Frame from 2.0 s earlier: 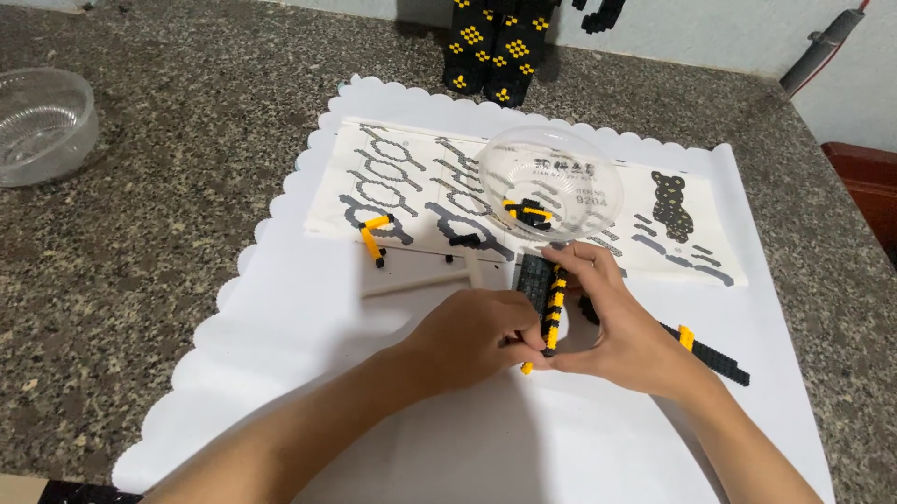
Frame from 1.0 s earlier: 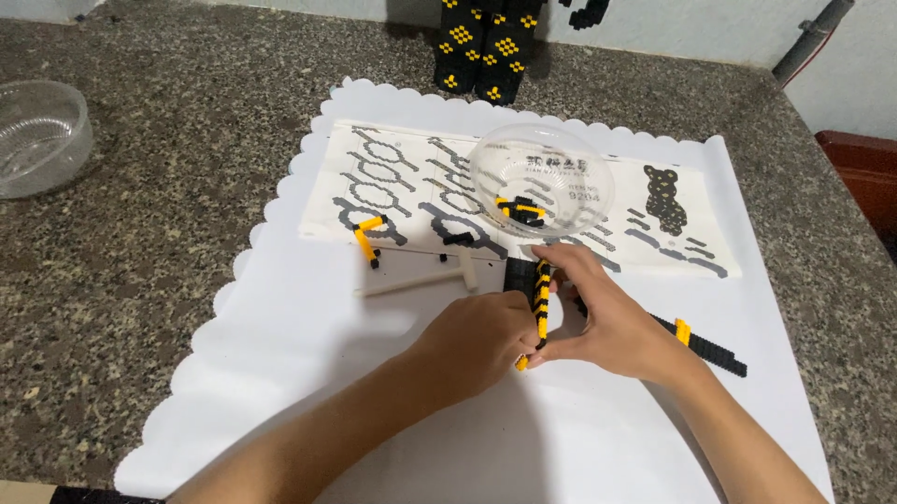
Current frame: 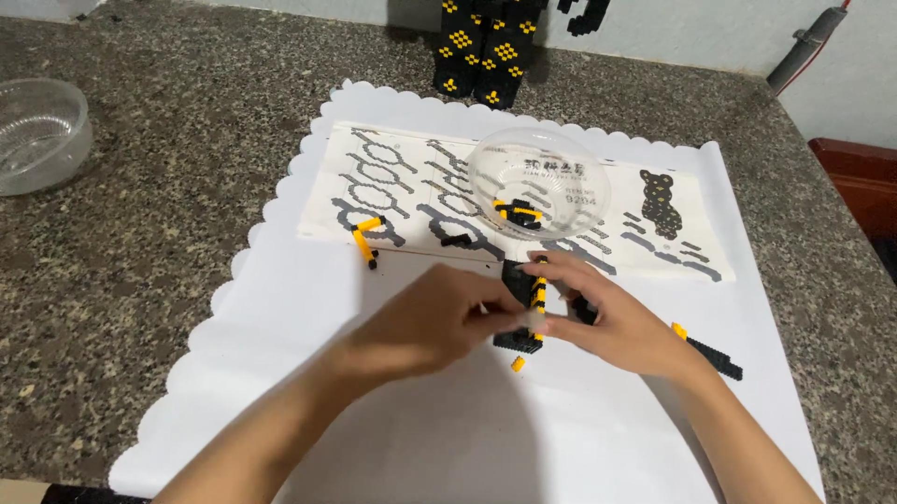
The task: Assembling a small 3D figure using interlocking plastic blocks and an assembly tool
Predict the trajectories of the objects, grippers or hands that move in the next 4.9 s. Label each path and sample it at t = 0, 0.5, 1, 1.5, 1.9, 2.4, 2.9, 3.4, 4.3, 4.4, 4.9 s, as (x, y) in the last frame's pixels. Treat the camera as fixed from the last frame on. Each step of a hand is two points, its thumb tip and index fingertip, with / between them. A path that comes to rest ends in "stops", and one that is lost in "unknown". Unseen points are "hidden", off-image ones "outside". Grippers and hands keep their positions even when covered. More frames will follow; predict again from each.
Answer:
small white plastic hammer: (527, 319) (543, 326) (545, 330) (531, 334) (533, 335) (531, 329) (536, 339) (534, 327) (517, 328) stops
left hand: (519, 316)/(527, 317) (517, 334)/(527, 340) (520, 336)/(523, 347) (508, 332)/(516, 343) (512, 337)/(514, 346) (508, 343)/(512, 350) (514, 342)/(517, 354) (518, 332)/(521, 335) (517, 336)/(515, 328) (511, 336)/(509, 330) (512, 340)/(521, 321)
right hand: (532, 328)/(527, 269) (546, 318)/(529, 272) (541, 316)/(527, 269) (537, 319)/(527, 272) (535, 317)/(526, 270) (539, 319)/(528, 274) (537, 320)/(527, 275) (541, 316)/(523, 273) (534, 353)/(521, 281) (526, 355)/(510, 282) (530, 356)/(514, 302)

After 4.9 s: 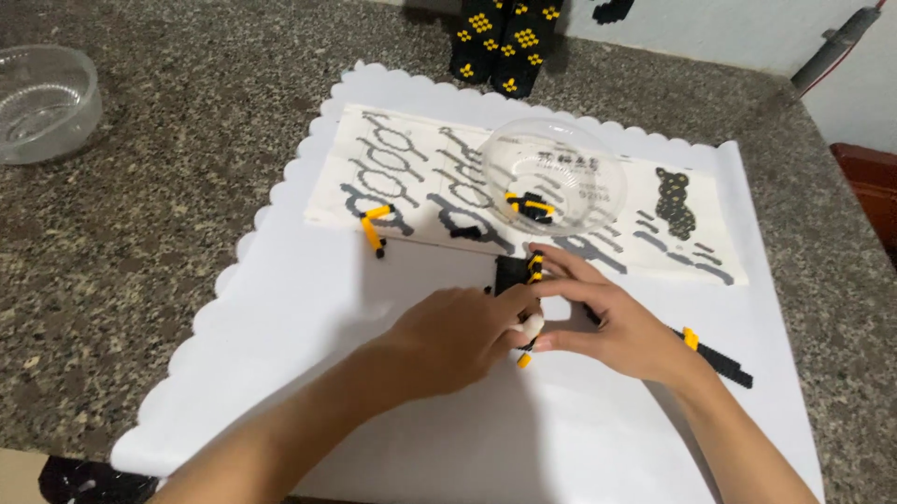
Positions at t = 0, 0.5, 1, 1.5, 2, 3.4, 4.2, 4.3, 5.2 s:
small white plastic hammer: (528, 328) (528, 326) hidden hidden hidden hidden (415, 323) (446, 317) (427, 319)
black block base with yellow-striped wall: (521, 291) (525, 293) (522, 298) (522, 303) (525, 301) (515, 312) (507, 291) (508, 291) (501, 283)
short black block strip: (465, 231) (465, 231) (465, 231) (465, 231) (465, 231) (465, 231) (465, 231) (465, 231) (457, 191)
left hand: (519, 337)/(529, 317) (508, 347)/(543, 296) (501, 377)/(530, 303) (510, 373)/(532, 303) (502, 379)/(528, 305) (471, 364)/(524, 305) (445, 328)/(480, 304) (453, 340)/(473, 312) (460, 196)/(471, 190)
right hand: (537, 353)/(523, 298) (540, 348)/(524, 304) (534, 347)/(521, 307) (534, 347)/(521, 309) (535, 352)/(521, 310) (532, 352)/(515, 305) (519, 339)/(506, 276) (514, 348)/(506, 273) (512, 342)/(514, 252)

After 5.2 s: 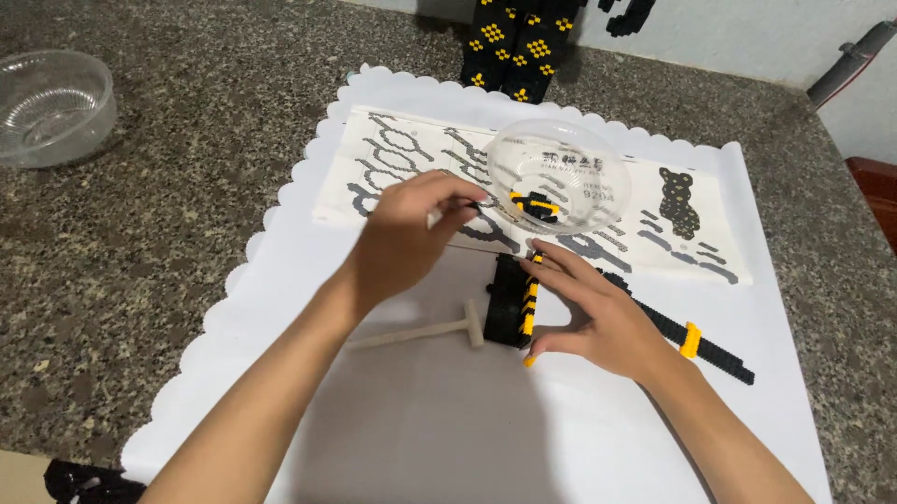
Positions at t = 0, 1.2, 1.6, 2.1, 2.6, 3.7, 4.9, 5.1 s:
black block base with yellow-striped wall: (514, 300) (527, 315) stops
black block sword with yellow band: (674, 330) (674, 330) (674, 330) (674, 330) (674, 330) (689, 347) stops
short black block strip: (469, 203) (362, 175) (516, 240) (563, 284) (563, 287) hidden (460, 245) (460, 245)
left hand: (472, 206)/(482, 200) (356, 170)/(365, 154) (508, 239)/(520, 208) (548, 292)/(557, 257) (549, 288)/(553, 267) (477, 237)/(480, 238) (560, 300)/(566, 286) (562, 296)/(572, 291)
right hand: (521, 356)/(525, 264) (520, 349)/(533, 263) (559, 294)/(559, 258) (574, 289)/(571, 265) (574, 298)/(567, 272) (641, 323)/(674, 320) (575, 297)/(582, 268) (580, 297)/(588, 267)

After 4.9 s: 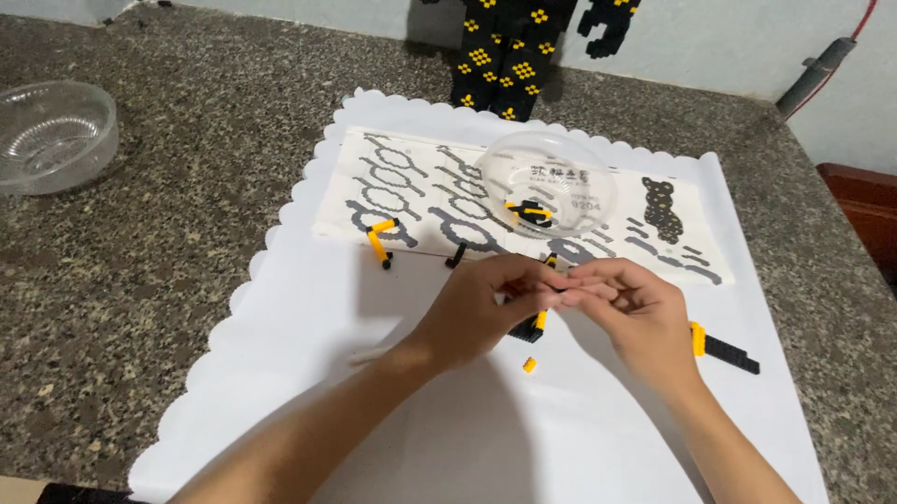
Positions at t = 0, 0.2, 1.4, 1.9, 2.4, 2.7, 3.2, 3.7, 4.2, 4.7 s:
black block base with yellow-striped wall: (531, 321) (531, 321) (531, 321) (531, 321) (515, 297) (517, 294) (516, 289) (522, 288) stops
left hand: (554, 303)/(559, 289) (556, 299)/(564, 293) (543, 303)/(544, 314) (544, 300)/(556, 298) (521, 304)/(537, 308) (516, 308)/(530, 304) (523, 321)/(526, 325) (520, 316)/(523, 323) (521, 317)/(523, 329) (522, 319)/(520, 332)
right hand: (568, 300)/(572, 273) (573, 301)/(579, 271) (560, 317)/(561, 274) (567, 318)/(564, 298) (552, 335)/(547, 281) (526, 351)/(528, 272) (533, 347)/(525, 275) (532, 346)/(524, 276) stops

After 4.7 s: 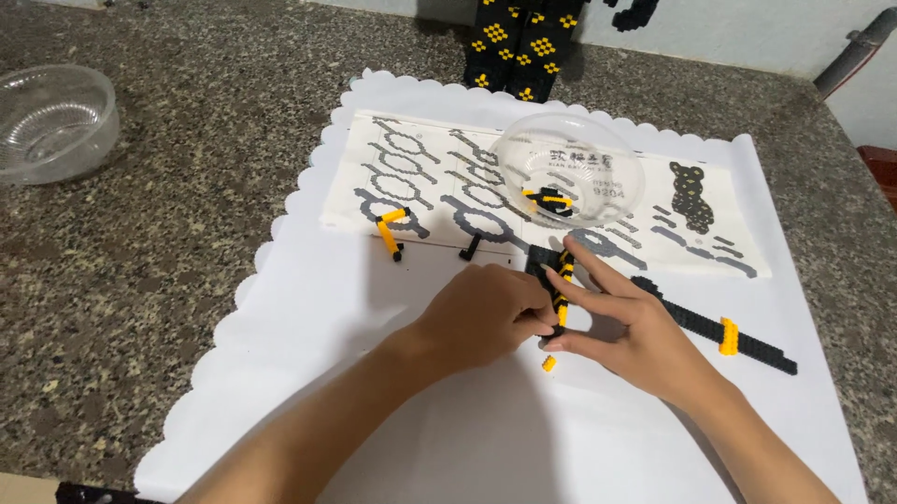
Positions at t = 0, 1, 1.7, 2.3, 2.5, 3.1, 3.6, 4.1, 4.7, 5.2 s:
small white plastic hammer: (378, 354) (378, 354) (378, 354) (485, 334) (540, 311) (576, 323) (559, 326) (558, 329) (536, 297) (496, 280)
left hand: (541, 316)/(538, 329) (539, 320)/(532, 336) (522, 341)/(538, 341) (481, 349)/(463, 324) (529, 317)/(520, 320) (552, 315)/(552, 329) (538, 322)/(532, 338) (546, 321)/(542, 329) (536, 286)/(531, 295) (479, 270)/(495, 264)
right hand: (552, 350)/(542, 277) (554, 353)/(543, 279) (554, 352)/(541, 283) (565, 355)/(553, 305) (559, 347)/(554, 281) (562, 341)/(556, 277) (563, 341)/(556, 281) (562, 342)/(554, 280) (565, 353)/(558, 280) (562, 352)/(553, 331)

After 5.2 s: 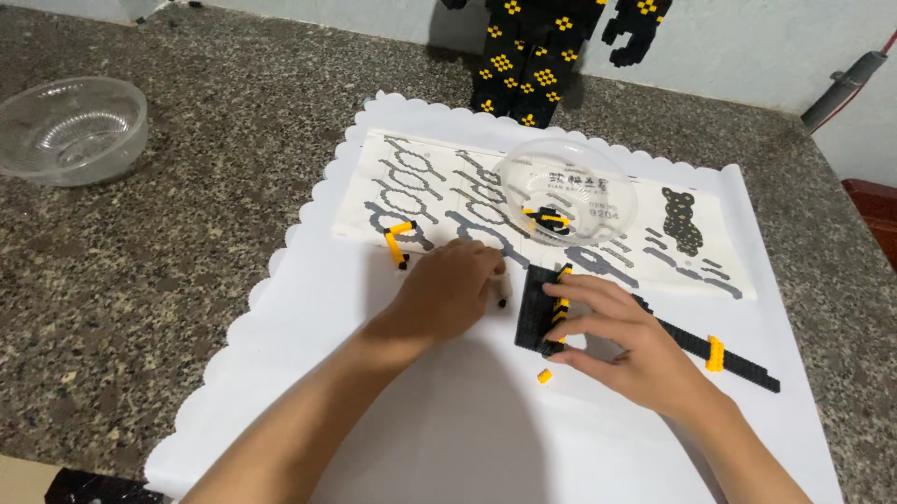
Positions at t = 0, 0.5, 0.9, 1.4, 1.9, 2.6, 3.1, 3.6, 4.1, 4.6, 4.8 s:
small white plastic hammer: (496, 287) (474, 282) stops
black block base with yellow-striped wall: (542, 309) (569, 306) (574, 307) (591, 310) stops
black block sword with yellow band: (697, 346) (697, 346) (697, 346) (692, 335) (695, 336) (669, 388) (649, 362) (639, 341) (639, 338) (647, 331) (664, 314)
left hand: (480, 282)/(495, 277) (522, 332)/(547, 317) (526, 337)/(544, 326) (508, 289)/(508, 287) (549, 301)/(562, 290) (581, 336)/(586, 322) (567, 317)/(580, 304) (554, 303)/(567, 287) (555, 293)/(564, 281) (564, 293)/(581, 284) (550, 293)/(551, 281)
right hand: (556, 361)/(548, 340) (581, 356)/(565, 324) (584, 329)/(581, 271) (617, 341)/(630, 278) (627, 323)/(626, 263) (589, 376)/(579, 284) (621, 363)/(604, 338) (611, 339)/(601, 320) (608, 334)/(599, 317) (629, 333)/(618, 309) (641, 286)/(631, 282)

